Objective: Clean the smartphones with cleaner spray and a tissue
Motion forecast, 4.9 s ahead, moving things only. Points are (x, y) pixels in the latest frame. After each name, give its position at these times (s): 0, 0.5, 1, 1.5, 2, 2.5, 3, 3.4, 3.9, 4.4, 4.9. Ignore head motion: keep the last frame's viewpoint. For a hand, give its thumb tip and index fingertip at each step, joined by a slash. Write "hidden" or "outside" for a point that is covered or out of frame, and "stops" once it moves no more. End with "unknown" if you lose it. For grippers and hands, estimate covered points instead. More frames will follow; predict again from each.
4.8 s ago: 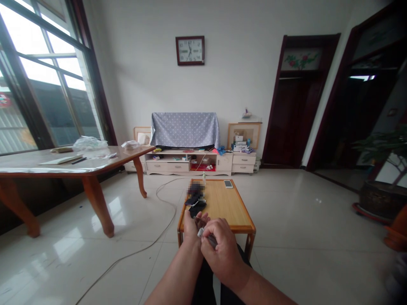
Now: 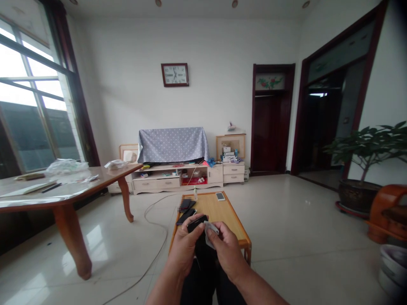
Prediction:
black smartphone: (200, 230) (203, 231) (207, 232) (206, 235) (209, 238) (207, 235) (205, 242) (206, 240) (203, 243) (202, 240) (201, 233)
folded white tissue: (211, 232) (215, 221) (213, 232) (216, 224) (216, 226) (212, 244) (214, 233) (216, 226) (212, 237) (214, 232) (213, 227)
right hand: (211, 228)/(209, 228) (214, 225)/(212, 223) (213, 227)/(211, 230) (213, 226)/(211, 228) (214, 231)/(212, 233) (211, 239)/(210, 241) (213, 234)/(210, 237) (214, 227)/(212, 230) (210, 234)/(209, 238) (211, 227)/(209, 229) (208, 231)/(203, 226)

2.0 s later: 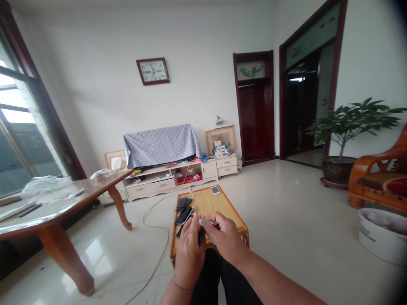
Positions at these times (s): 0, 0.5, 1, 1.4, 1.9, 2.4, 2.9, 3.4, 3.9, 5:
black smartphone: (201, 235) (199, 232) (198, 239) (199, 237) (196, 240) (195, 238) (192, 231) (197, 224) (198, 214) (199, 218)
folded white tissue: (205, 222) (203, 241) (204, 230) (206, 222) (202, 234) (204, 228) (204, 223) (207, 215) (211, 202) (196, 235)
left hand: (201, 234)/(196, 215) (203, 237)/(190, 218) (201, 237)/(189, 219) (200, 236)/(189, 218) (200, 237)/(195, 220) (199, 235)/(189, 217) (190, 225)/(180, 214) (198, 226)/(195, 218) (197, 223)/(197, 214) (194, 237)/(197, 224)
right hand: (204, 227)/(202, 229) (201, 236)/(200, 238) (202, 231)/(201, 234) (203, 224)/(202, 227) (200, 231)/(200, 235) (201, 224)/(200, 226) (198, 228)/(194, 224) (206, 219)/(204, 218) (212, 207)/(207, 201) (197, 232)/(196, 231)

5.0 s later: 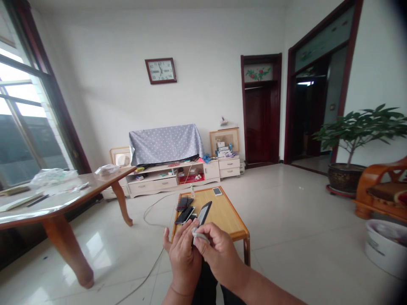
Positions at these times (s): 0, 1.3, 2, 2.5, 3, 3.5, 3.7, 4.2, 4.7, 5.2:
black smartphone: (202, 219) (202, 219) (202, 228) (204, 219) (207, 218) (210, 218) (205, 228) (204, 231) (205, 230) (205, 224)
folded white tissue: (199, 236) (197, 238) (214, 207) (204, 226) (201, 239) (204, 234) (218, 208) (216, 214) (212, 222) (220, 204)
left hand: (196, 237)/(200, 225) (194, 239)/(199, 226) (197, 237)/(201, 224) (197, 237)/(201, 224) (201, 238)/(204, 227) (202, 238)/(205, 228) (203, 238)/(205, 226) (203, 237)/(205, 226) (203, 238)/(206, 227) (204, 234)/(202, 225)
right hand: (201, 233)/(199, 232) (198, 235)/(196, 235) (210, 211)/(209, 212) (203, 224)/(202, 224) (202, 235)/(199, 233) (203, 232)/(201, 232) (214, 212)/(213, 214) (212, 216)/(210, 217) (211, 219)/(209, 221) (222, 202)/(219, 205)

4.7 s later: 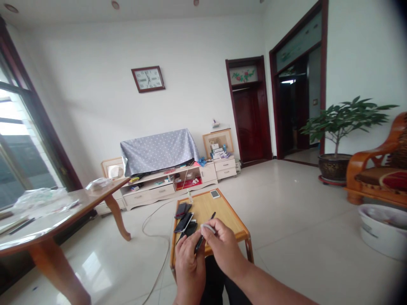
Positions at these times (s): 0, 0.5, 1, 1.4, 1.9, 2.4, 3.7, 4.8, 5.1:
black smartphone: (202, 237) (202, 230) (197, 224) (206, 233) (209, 260) (204, 236) (200, 238) stops
folded white tissue: (207, 228) (215, 208) (217, 208) (218, 211) (211, 227) (213, 222) (206, 235) (202, 242) (199, 250)
left hand: (200, 245)/(202, 233) (200, 241)/(198, 232) (194, 233)/(191, 224) (205, 244)/(208, 236) (208, 242)/(216, 235) (201, 243)/(203, 230) (196, 248)/(201, 234) (194, 250)/(199, 234) (194, 249)/(198, 234)
right hand: (205, 226)/(204, 228) (216, 206)/(213, 209) (216, 210)/(213, 211) (215, 212)/(215, 214) (208, 228)/(207, 230) (214, 221)/(212, 223) (206, 236)/(207, 237) (202, 242)/(203, 242) (200, 243)/(201, 244)

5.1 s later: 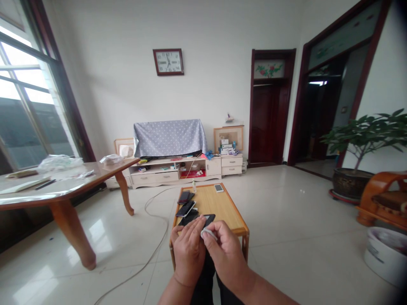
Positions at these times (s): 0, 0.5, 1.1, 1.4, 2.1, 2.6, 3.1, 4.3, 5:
black smartphone: (207, 222) (205, 223) (206, 222) (205, 224) (211, 225) (210, 216) (218, 210) (212, 220) (211, 223)
folded white tissue: (208, 235) (210, 226) (209, 227) (217, 213) (221, 212) (232, 201) (212, 220) (222, 204) (213, 215)
left hand: (201, 233)/(207, 220) (200, 234)/(206, 220) (201, 233)/(206, 220) (205, 232)/(206, 219) (209, 220)/(206, 210) (208, 221)/(208, 215) (208, 226)/(212, 220) (208, 228)/(211, 218) (205, 231)/(209, 223)
right hand: (210, 228)/(210, 229) (209, 226)/(210, 228) (210, 225)/(210, 225) (218, 211)/(215, 214) (220, 216)/(218, 218) (230, 205)/(227, 207) (219, 218)/(213, 217) (224, 206)/(220, 206) (218, 215)/(215, 215)

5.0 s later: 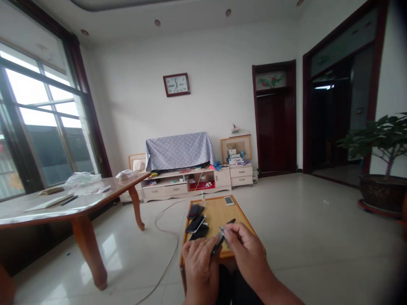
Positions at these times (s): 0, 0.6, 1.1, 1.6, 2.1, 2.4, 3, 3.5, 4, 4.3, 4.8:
black smartphone: (221, 241) (219, 240) (218, 235) (216, 233) (214, 235) (215, 232) (216, 233) (224, 225) (215, 230) (219, 227) (213, 226)
folded white tissue: (223, 231) (229, 224) (224, 232) (220, 231) (231, 219) (230, 225) (225, 222) (209, 231) (225, 222) (214, 240) (233, 225)
left hand: (215, 249)/(219, 240) (216, 248)/(217, 238) (216, 244)/(215, 235) (213, 240)/(212, 233) (208, 240)/(208, 233) (208, 238)/(207, 231) (212, 236)/(211, 229) (208, 236)/(209, 231) (206, 236)/(208, 231) (206, 235)/(209, 232) (202, 226)/(206, 223)
right hand: (227, 231)/(224, 231) (231, 225)/(228, 224) (227, 231)/(227, 227) (224, 233)/(223, 233) (232, 225)/(231, 224) (232, 228)/(231, 229) (227, 226)/(225, 227) (219, 230)/(216, 230) (226, 225)/(225, 227) (220, 237)/(220, 240) (233, 223)/(233, 229)

